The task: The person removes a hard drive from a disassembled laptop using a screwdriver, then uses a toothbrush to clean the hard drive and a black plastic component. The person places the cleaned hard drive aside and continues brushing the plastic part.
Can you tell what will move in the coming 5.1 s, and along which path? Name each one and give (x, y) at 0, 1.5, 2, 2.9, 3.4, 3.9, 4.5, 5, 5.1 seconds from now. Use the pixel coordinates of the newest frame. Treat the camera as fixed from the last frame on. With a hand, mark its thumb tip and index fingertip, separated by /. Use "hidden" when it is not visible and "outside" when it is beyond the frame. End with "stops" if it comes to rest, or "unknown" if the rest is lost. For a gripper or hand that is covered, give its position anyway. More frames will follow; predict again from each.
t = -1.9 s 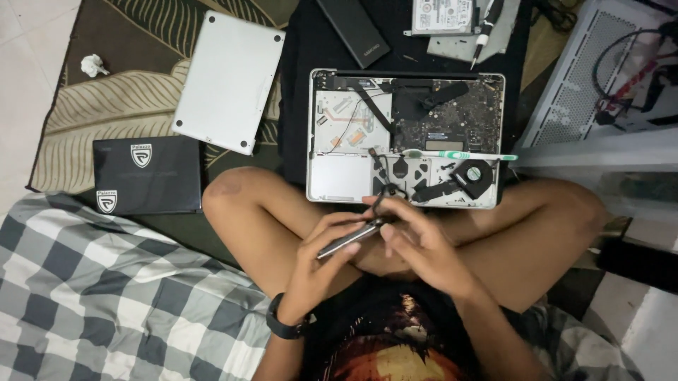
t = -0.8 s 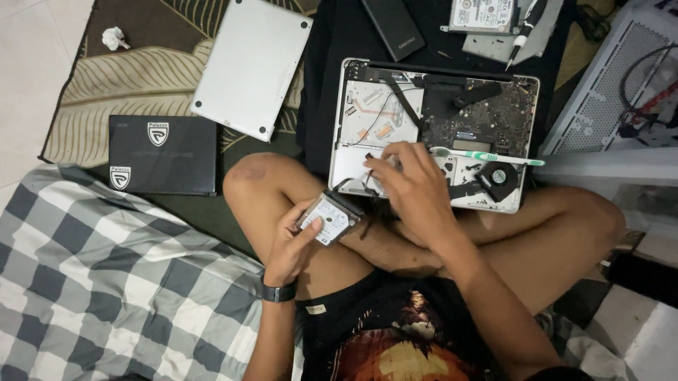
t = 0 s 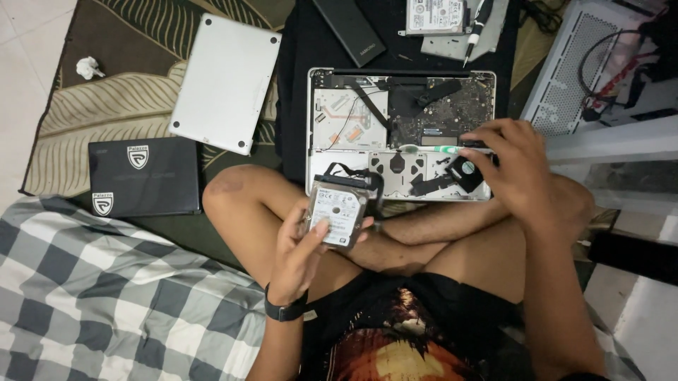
hard drive with teal circuit board and black cable: (338, 214) (341, 190) (334, 187) (350, 167) (356, 191) (371, 176) (356, 166) (360, 166) (368, 172)
green and white toothbrush: (458, 149) (374, 219) (385, 199) (374, 213) (402, 194) (406, 204) (419, 189) (400, 211) (401, 204)
left hand: (328, 223)/(335, 196) (313, 183)/(334, 164) (313, 171)/(328, 152) (306, 164)/(336, 140) (343, 180)/(360, 158) (366, 207)/(349, 161) (338, 191)/(330, 163) (342, 193)/(331, 168) (348, 198)/(338, 173)
right hand: (463, 150)/(465, 135) (386, 225)/(374, 206) (392, 214)/(384, 194) (400, 225)/(382, 209) (411, 212)/(403, 189) (440, 215)/(416, 199) (439, 212)/(417, 193) (416, 227)/(399, 209) (424, 218)/(404, 199)

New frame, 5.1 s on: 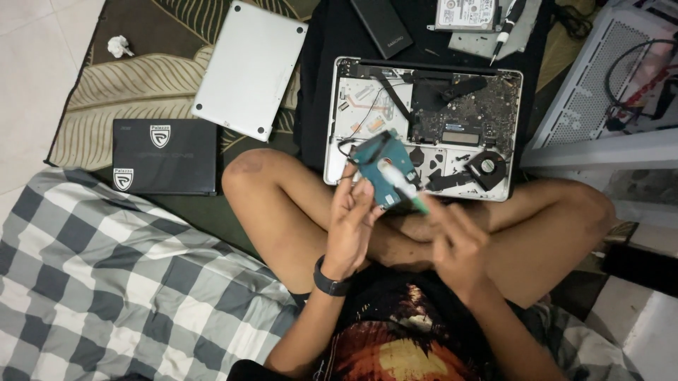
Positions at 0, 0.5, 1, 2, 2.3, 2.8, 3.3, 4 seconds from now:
hard drive with teal circuit board and black cable: (386, 169) (371, 168) (390, 173) (404, 179) (374, 162) (370, 163) (370, 163) (401, 186)
green and white toothbrush: (418, 202) (430, 203) (428, 199) (416, 187) (407, 209) (400, 225) (393, 231) (420, 205)
left hand: (364, 193)/(355, 168) (354, 195)/(340, 168) (370, 193)/(361, 164) (382, 196)/(370, 168) (360, 186)/(346, 158) (350, 187)/(340, 164) (349, 184)/(344, 162) (395, 214)/(375, 163)
right hand: (440, 218)/(422, 197) (442, 224)/(426, 205) (442, 214)/(424, 194) (440, 201)/(425, 179) (430, 218)/(414, 200) (428, 235)/(411, 221) (424, 240)/(405, 226) (448, 216)/(427, 197)

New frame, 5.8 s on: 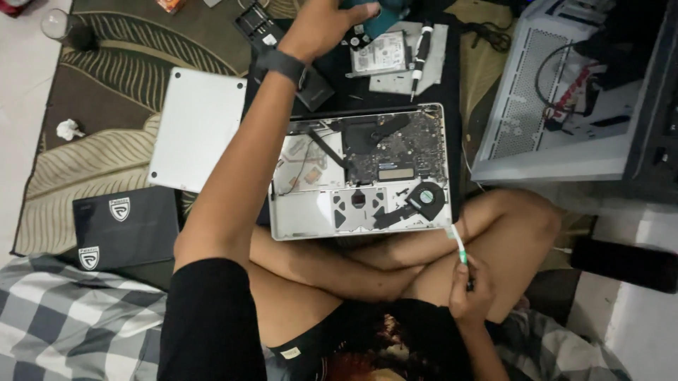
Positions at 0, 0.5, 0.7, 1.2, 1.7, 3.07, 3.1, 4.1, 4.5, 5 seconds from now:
green and white toothbrush: (463, 256) (459, 254) (458, 252) (458, 251) (457, 249) (479, 247) (483, 247) (332, 207) (388, 92) (400, 104)
black plastic component with thin wire: (389, 128) (389, 128) (389, 128) (389, 128) (384, 117) (315, 266) (317, 266) (323, 278) (294, 248) (292, 241)
right hand: (463, 268)/(466, 257) (459, 263)/(462, 251) (459, 261)/(460, 250) (459, 261)/(462, 249) (458, 259)/(461, 247) (475, 251)/(466, 252) (475, 252)/(468, 252) (340, 199)/(332, 205) (370, 104)/(370, 105) (379, 120)/(377, 103)

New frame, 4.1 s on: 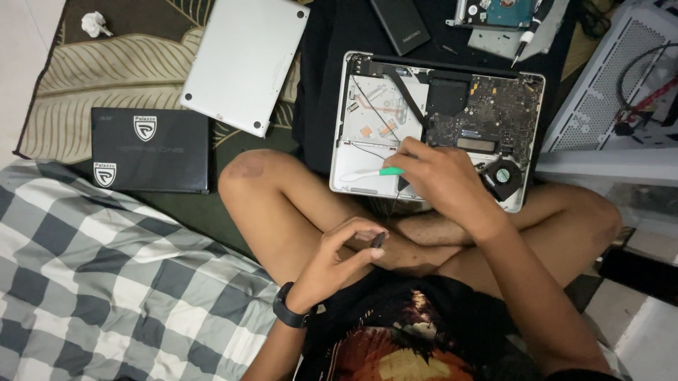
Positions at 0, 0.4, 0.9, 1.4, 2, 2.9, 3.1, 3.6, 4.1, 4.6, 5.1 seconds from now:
green and white toothbrush: (392, 171) (486, 57) (497, 72) (438, 197) (475, 183) (494, 163) (489, 164) (479, 164) (413, 181) (413, 163) (421, 159)
black plastic component with thin wire: (378, 241) (353, 205) (357, 197) (371, 183) (415, 168) (444, 159) (432, 154) (380, 154) (363, 151) (361, 169) (369, 169)
left hand: (385, 250)/(386, 227) (353, 211)/(365, 189) (369, 215)/(365, 173) (388, 201)/(386, 168) (435, 188)/(435, 157) (468, 174)/(460, 149) (448, 171)/(438, 148) (392, 170)/(397, 149) (367, 176)/(364, 150) (350, 171)/(356, 168) (348, 172)/(358, 162)
right hand: (402, 164)/(393, 168) (462, 66)/(460, 68) (467, 86)/(470, 67) (409, 200)/(409, 178) (439, 181)/(440, 174) (471, 170)/(472, 164) (469, 165)/(472, 161) (468, 163)/(467, 163) (386, 182)/(394, 157) (383, 173)/(383, 160) (390, 168)/(390, 153)

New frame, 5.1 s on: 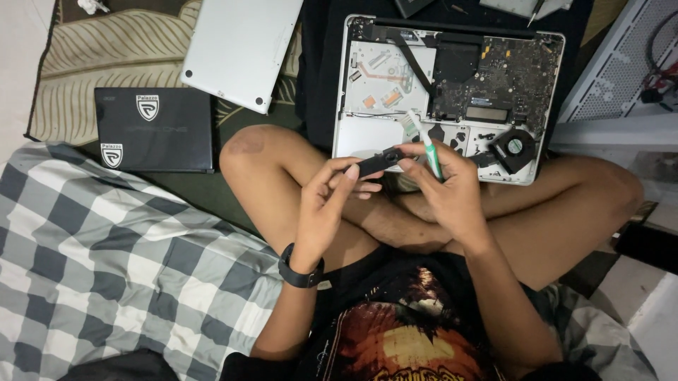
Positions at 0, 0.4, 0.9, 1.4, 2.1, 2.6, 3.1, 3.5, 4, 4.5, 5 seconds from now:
green and white toothbrush: (431, 153) (434, 163) (416, 189) (409, 194) (418, 192) (418, 192) (426, 181) (413, 190) (439, 165) (422, 197) (425, 164)
black plastic component with thin wire: (376, 163) (372, 166) (378, 169) (381, 164) (386, 169) (378, 168) (380, 165) (377, 164) (379, 169) (367, 180) (394, 193)
left hand: (353, 169)/(364, 157) (370, 178)/(381, 171) (378, 183)/(383, 173) (379, 186)/(378, 180) (380, 187)/(384, 181) (379, 185)/(380, 179) (374, 183)/(376, 175) (373, 182)/(377, 174) (373, 183)/(376, 176) (377, 182)/(367, 186) (387, 202)/(394, 199)
right hand: (398, 164)/(398, 148) (438, 178)/(431, 147) (426, 206)/(415, 188) (423, 202)/(412, 187) (430, 201)/(424, 186) (427, 204)/(422, 188) (429, 201)/(422, 187) (427, 198)/(421, 184) (447, 187)/(439, 168) (437, 206)/(429, 195) (417, 175)/(410, 176)

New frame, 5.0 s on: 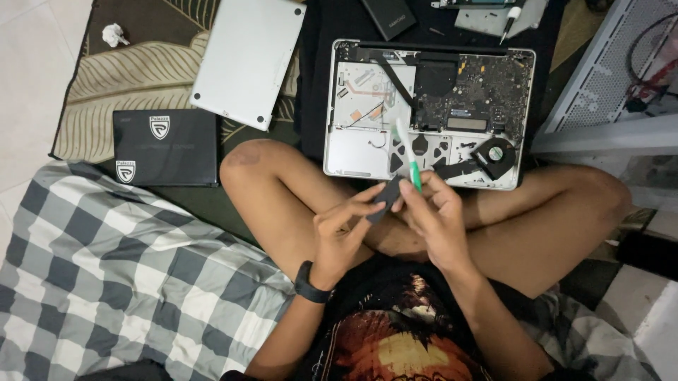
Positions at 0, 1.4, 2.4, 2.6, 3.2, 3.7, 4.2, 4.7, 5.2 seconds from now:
green and white toothbrush: (414, 171) (424, 206) (413, 203) (398, 210) (418, 187) (398, 213) (414, 195) (402, 199) (388, 210)
black plastic component with thin wire: (386, 199) (364, 184) (364, 184) (363, 184) (360, 183) (346, 184) (362, 197) (355, 187) (354, 187)
left hand: (378, 207)/(385, 204) (354, 194)/(367, 189) (367, 191)/(367, 187) (362, 194)/(360, 193) (357, 189)/(351, 189) (361, 181)/(350, 184) (365, 201)/(370, 190) (351, 203)/(337, 191) (352, 204)/(339, 195)
right hand: (407, 182)/(401, 183) (434, 214)/(423, 198) (419, 217)/(416, 196) (410, 219)/(403, 206) (424, 204)/(416, 194) (409, 221)/(398, 208) (421, 201)/(398, 203) (414, 222)/(397, 204) (413, 221)/(386, 203)

